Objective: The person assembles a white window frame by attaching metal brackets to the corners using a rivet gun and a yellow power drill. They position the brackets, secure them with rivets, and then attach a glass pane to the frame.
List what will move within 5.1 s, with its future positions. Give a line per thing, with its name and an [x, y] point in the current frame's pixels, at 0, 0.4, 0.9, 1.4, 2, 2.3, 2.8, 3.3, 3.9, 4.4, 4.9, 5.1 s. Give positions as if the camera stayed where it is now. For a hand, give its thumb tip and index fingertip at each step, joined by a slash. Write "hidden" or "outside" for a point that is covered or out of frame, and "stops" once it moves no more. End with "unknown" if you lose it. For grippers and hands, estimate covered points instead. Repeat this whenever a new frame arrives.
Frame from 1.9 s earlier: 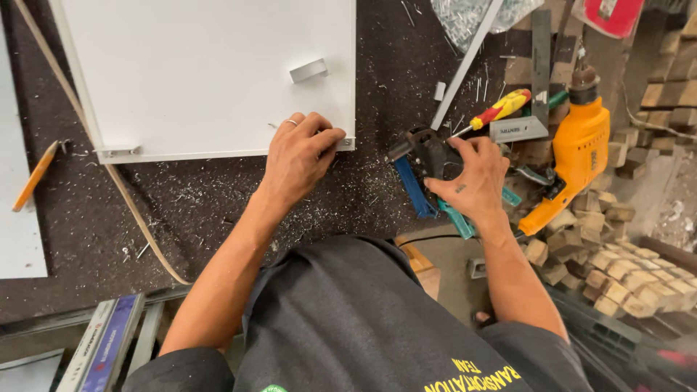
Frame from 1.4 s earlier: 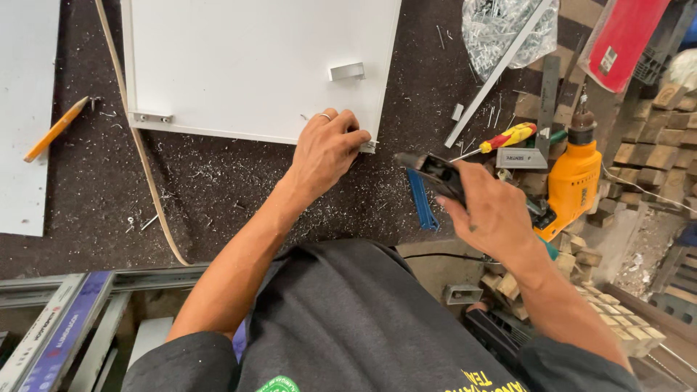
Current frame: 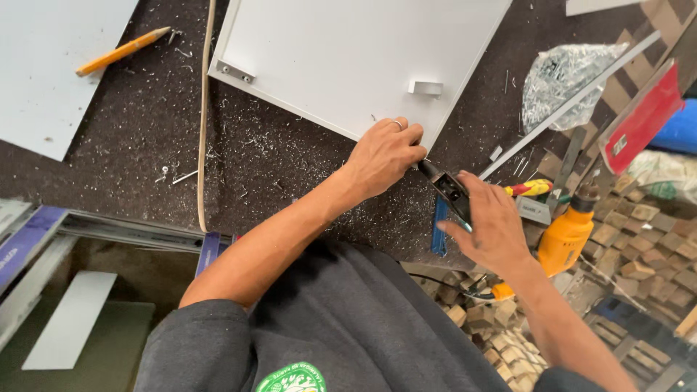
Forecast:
hand rivet gun with teal grips: [455, 198] [448, 196] [457, 200] [448, 199] [461, 211] [450, 213] [468, 218] [459, 216] [488, 219] [466, 218] [566, 212] [544, 193]
small aluminium angle piece: [426, 88] [426, 88] [426, 88] [426, 88] [426, 88] [426, 88] [426, 88] [426, 88] [419, 84] [420, 83] [421, 104] [419, 150]
left hand: [409, 156]/[412, 158] [406, 154]/[409, 156] [405, 155]/[408, 156] [405, 157]/[413, 155] [397, 168]/[423, 147] [397, 171]/[423, 151] [396, 172]/[422, 150] [395, 115]/[412, 81] [414, 86]/[410, 75] [418, 85]/[411, 74] [412, 108]/[416, 97] [423, 163]/[433, 148]
right hand: [445, 229]/[468, 176] [435, 219]/[450, 205] [455, 230]/[472, 193] [428, 216]/[449, 200] [448, 247]/[475, 196] [447, 245]/[458, 213] [467, 258]/[478, 222] [451, 243]/[463, 210] [472, 265]/[475, 215] [446, 235]/[463, 209] [542, 256]/[560, 232] [527, 218]/[543, 203]

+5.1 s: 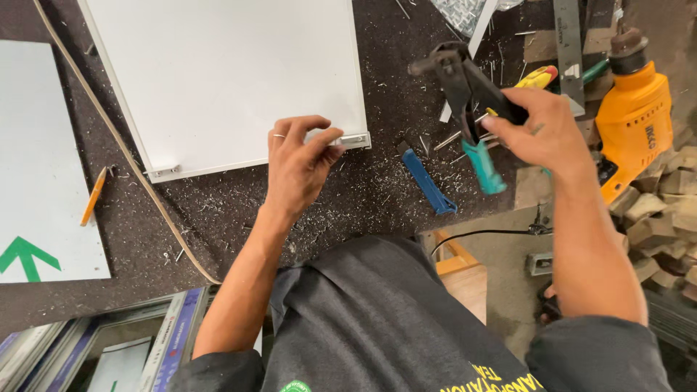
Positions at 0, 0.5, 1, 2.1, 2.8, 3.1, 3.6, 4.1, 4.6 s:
hand rivet gun with teal grips: [470, 100] [455, 85] stops
yellow power drill: [634, 122] [634, 122] [634, 122] [634, 122] [623, 122] [615, 124] [636, 177] [581, 194] [537, 183]
left hand: [340, 147]/[337, 132] [340, 148]/[339, 131] [343, 149]/[341, 133] [341, 148]/[337, 132] [335, 140]/[335, 137] [331, 140]/[334, 136] [325, 138]/[330, 142] [326, 161]/[325, 142] [323, 150]/[321, 139]
right hand: [488, 125]/[501, 96] [366, 158]/[363, 126] [367, 147]/[360, 124] [592, 168]/[616, 164] [649, 166]/[617, 158] [644, 166]/[608, 159] [649, 172]/[631, 154] [407, 147]/[407, 143] [392, 158]/[389, 152]

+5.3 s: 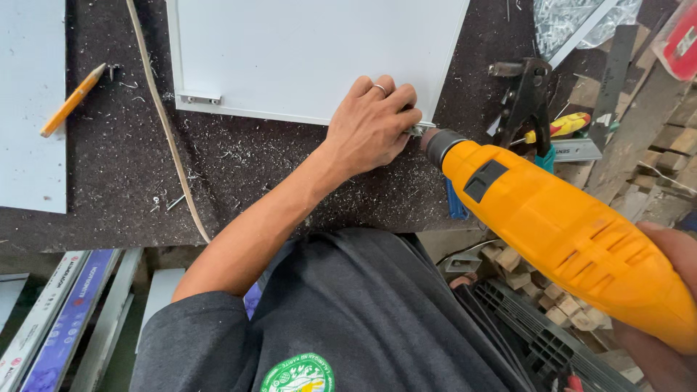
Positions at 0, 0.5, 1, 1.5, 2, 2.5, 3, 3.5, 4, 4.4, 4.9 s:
yellow power drill: [550, 223] [561, 223] [565, 214] [562, 218] [563, 218] [556, 221] [553, 216] [549, 204] [557, 196] [618, 235] [642, 277]
small aluminium angle piece: [413, 127] [417, 129] [415, 126] [414, 125] [415, 122] [414, 126] [412, 132] [408, 132] [409, 129] [401, 125] [384, 113]
right hand: [424, 159]/[420, 151] [431, 151]/[426, 141] [433, 151]/[428, 137] [469, 171]/[470, 144] [595, 304]/[624, 256] [586, 307]/[601, 258] [579, 295]/[586, 238] [588, 285]/[620, 218] [599, 283]/[618, 220] [618, 342]/[637, 301] [600, 321]/[615, 300]

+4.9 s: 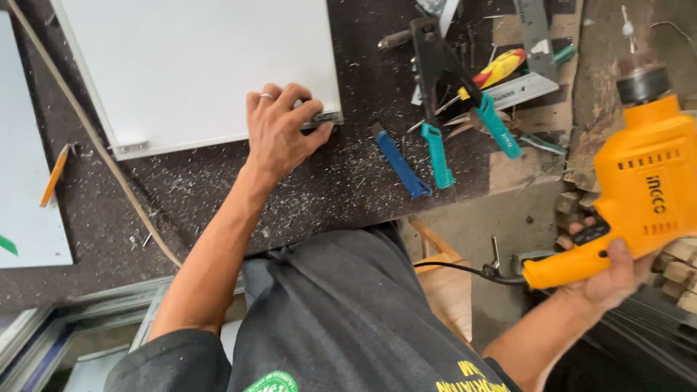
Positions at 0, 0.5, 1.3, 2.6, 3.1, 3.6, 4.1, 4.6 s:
hand rivet gun with teal grips: [446, 85] [446, 85] [446, 85] [518, 148] [449, 181] [413, 169] [421, 168] [380, 148]
yellow power drill: [645, 185] [619, 172] [609, 93] stops
small aluminium angle piece: [314, 115] [315, 108] [319, 126] [324, 87] stops
silver blind rivet: hidden hidden hidden hidden [340, 147] [310, 157] [343, 168] [316, 132]
left hand: [330, 126]/[320, 114] [328, 121]/[324, 106] [329, 132]/[315, 115] outside [329, 146]/[334, 129] [301, 160]/[305, 138] [323, 167]/[336, 157] [319, 183]/[305, 149]
right hand: [614, 246]/[629, 220] [607, 215]/[596, 196] [568, 143]/[603, 136] [498, 170]/[537, 149] [446, 201]/[467, 171] [414, 195]/[429, 174] [414, 203]/[405, 148] [383, 176]/[385, 130]

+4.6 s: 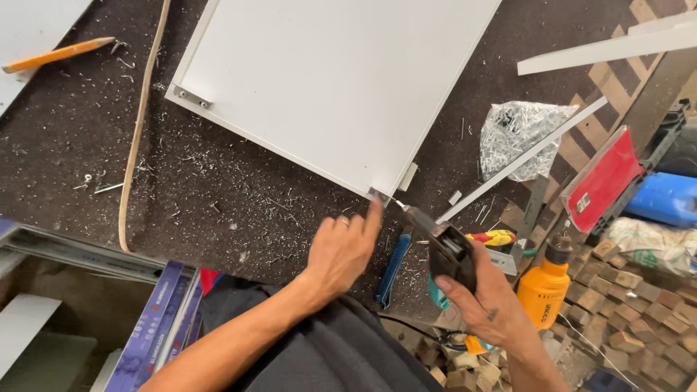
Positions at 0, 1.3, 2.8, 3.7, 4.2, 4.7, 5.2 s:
hand rivet gun with teal grips: [450, 256] [409, 220] [403, 214] [397, 201] [399, 198] [407, 209] [404, 193]
left hand: [361, 241]/[373, 207] [409, 227]/[402, 215] [389, 199]/[397, 198] [363, 156]/[397, 177] [361, 152]/[394, 168] [357, 148]/[392, 162] [365, 145]/[398, 163]
right hand: [441, 279]/[453, 243] [412, 250]/[421, 220] [408, 266]/[415, 247] [405, 262]/[407, 212] [408, 254]/[415, 225] [427, 269]/[436, 213] [412, 248]/[413, 212]

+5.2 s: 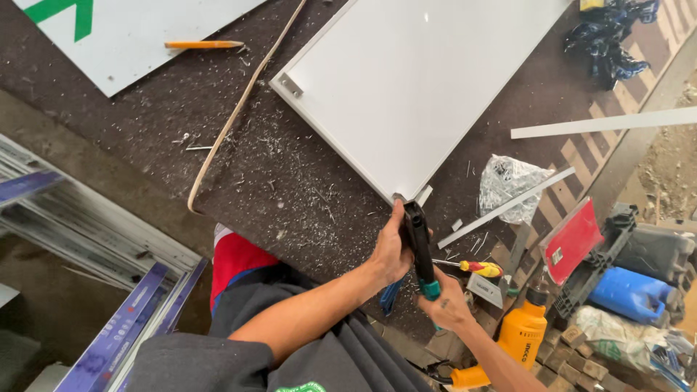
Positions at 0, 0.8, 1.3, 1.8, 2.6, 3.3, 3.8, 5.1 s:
hand rivet gun with teal grips: [420, 248] [416, 249] [403, 249] [423, 254] [461, 276] [632, 357] stops
glossy pane with aluminium frame legs: [610, 123] [610, 123] [610, 123] [610, 123] [610, 123] [610, 123] [610, 123] outside
left hand: [393, 203]/[418, 221] [390, 201]/[416, 217] [390, 201]/[412, 217] [422, 223]/[437, 234] [157, 85]/[140, 47] [293, 145]/[281, 138] [561, 205]/[575, 171] outside
right hand: [419, 300]/[420, 267] [419, 299]/[420, 268] [409, 300]/[414, 279] [436, 320]/[433, 299] [427, 282]/[449, 268] [496, 297]/[492, 289] outside outside

